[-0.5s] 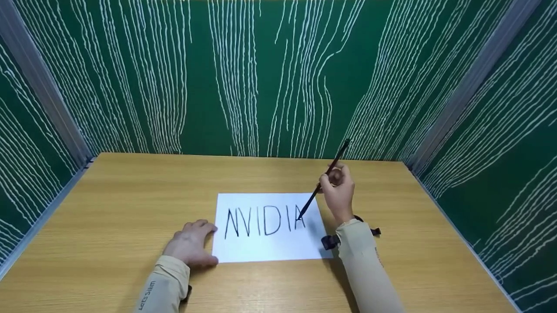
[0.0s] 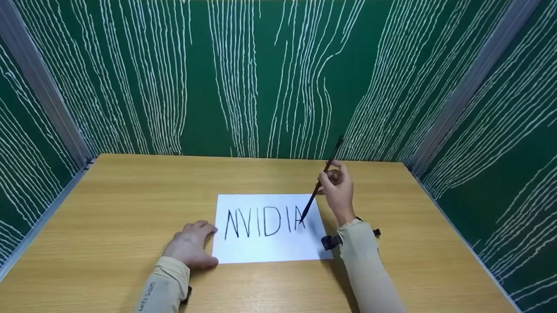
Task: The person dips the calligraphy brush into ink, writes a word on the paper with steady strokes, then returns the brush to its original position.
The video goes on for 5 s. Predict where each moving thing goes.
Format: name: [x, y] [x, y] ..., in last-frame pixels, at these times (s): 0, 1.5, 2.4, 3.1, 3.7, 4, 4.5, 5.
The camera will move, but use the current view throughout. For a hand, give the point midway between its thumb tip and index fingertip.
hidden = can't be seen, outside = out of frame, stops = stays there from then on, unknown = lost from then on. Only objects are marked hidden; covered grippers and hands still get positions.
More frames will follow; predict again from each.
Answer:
dark calligraphy brush: [322, 179] [334, 176] [350, 181] [369, 185] [375, 193] [376, 197] [375, 201] [375, 205]
right hand: [335, 167] [350, 162] [364, 166] [383, 171] [390, 176] [392, 178] [388, 182] [385, 183]

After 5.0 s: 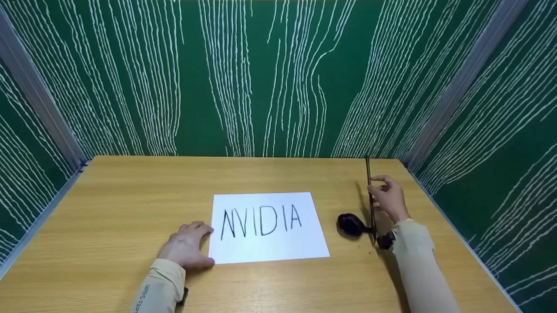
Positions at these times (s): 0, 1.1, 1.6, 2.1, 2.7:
dark calligraphy brush: [371, 202] [362, 207] [361, 210] stops
right hand: [381, 180] [368, 188] [368, 192] [365, 198] [367, 193]

